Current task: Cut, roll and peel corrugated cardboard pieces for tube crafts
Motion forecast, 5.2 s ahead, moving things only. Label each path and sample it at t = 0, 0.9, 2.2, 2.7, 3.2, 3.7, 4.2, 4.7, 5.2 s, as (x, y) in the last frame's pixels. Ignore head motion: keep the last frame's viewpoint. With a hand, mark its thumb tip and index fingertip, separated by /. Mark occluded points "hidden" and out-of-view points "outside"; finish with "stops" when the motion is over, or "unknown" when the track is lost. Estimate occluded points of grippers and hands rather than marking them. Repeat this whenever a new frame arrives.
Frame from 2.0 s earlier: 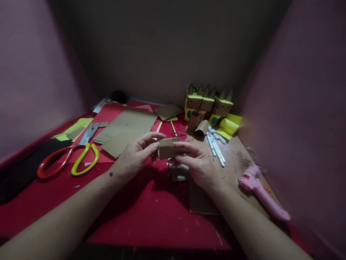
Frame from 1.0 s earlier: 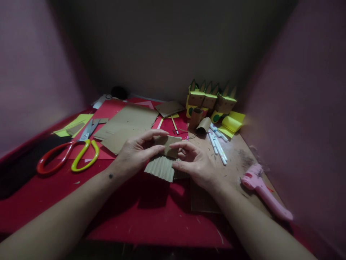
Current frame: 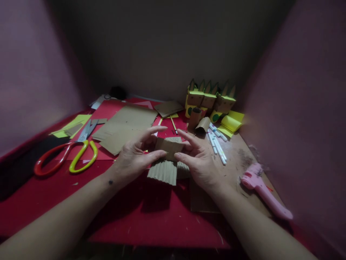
folded corrugated cardboard piece: (167, 159) (171, 159) (168, 153) (173, 146) (170, 149) (174, 150) (172, 151) (176, 150) (172, 152)
left hand: (167, 151)/(167, 129) (168, 150)/(165, 147) (169, 155)/(170, 152) (169, 158)/(168, 155) (166, 150)/(168, 148) (169, 154)/(166, 156) (172, 153)/(163, 138) (175, 161)/(172, 143) (170, 160)/(172, 159)
right hand: (175, 155)/(177, 133) (176, 154)/(177, 137) (173, 154)/(173, 156) (177, 151)/(178, 150) (180, 152)/(173, 156) (172, 157)/(173, 144) (168, 162)/(174, 144) (173, 157)/(177, 142) (175, 154)/(172, 152)

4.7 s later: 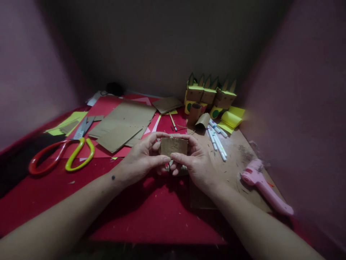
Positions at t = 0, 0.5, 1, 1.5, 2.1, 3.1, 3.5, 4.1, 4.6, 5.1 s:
folded corrugated cardboard piece: (174, 147) (170, 149) (170, 150) (169, 148) (168, 153) (167, 154) (169, 156) (178, 152) (174, 155) (174, 157)
left hand: (173, 158)/(170, 140) (169, 157)/(170, 156) (171, 156)/(170, 155) (172, 154)/(175, 150) (165, 149)/(164, 153) (164, 155)/(167, 153) (166, 157)/(166, 156) (176, 162)/(176, 150) (172, 159)/(170, 164) (173, 161)/(167, 167)
right hand: (171, 154)/(175, 138) (174, 150)/(170, 148) (175, 150)/(171, 154) (168, 155)/(165, 158) (168, 158)/(162, 166) (169, 158)/(166, 145) (179, 159)/(167, 137) (179, 148)/(185, 139) (173, 153)/(176, 148) (179, 147)/(181, 149)

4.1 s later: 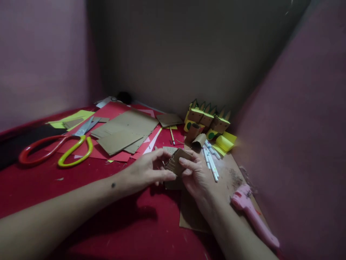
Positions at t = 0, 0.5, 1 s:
left hand: (175, 172)/(175, 162) (171, 170)/(167, 174) (172, 171)/(164, 176)
right hand: (179, 160)/(185, 153) (174, 163)/(177, 159) (180, 158)/(180, 161)

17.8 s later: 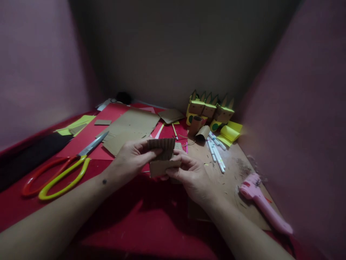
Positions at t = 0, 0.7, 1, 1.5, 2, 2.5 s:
folded corrugated cardboard piece: (163, 157) (165, 166) (165, 165) (166, 167) stops
left hand: (163, 151)/(168, 146) (168, 158)/(172, 148) (166, 160)/(167, 137) (163, 153)/(163, 157) (163, 154)/(159, 161) (168, 153)/(170, 151)
right hand: (165, 173)/(169, 167) (166, 171)/(168, 156) (167, 171)/(172, 147) stops

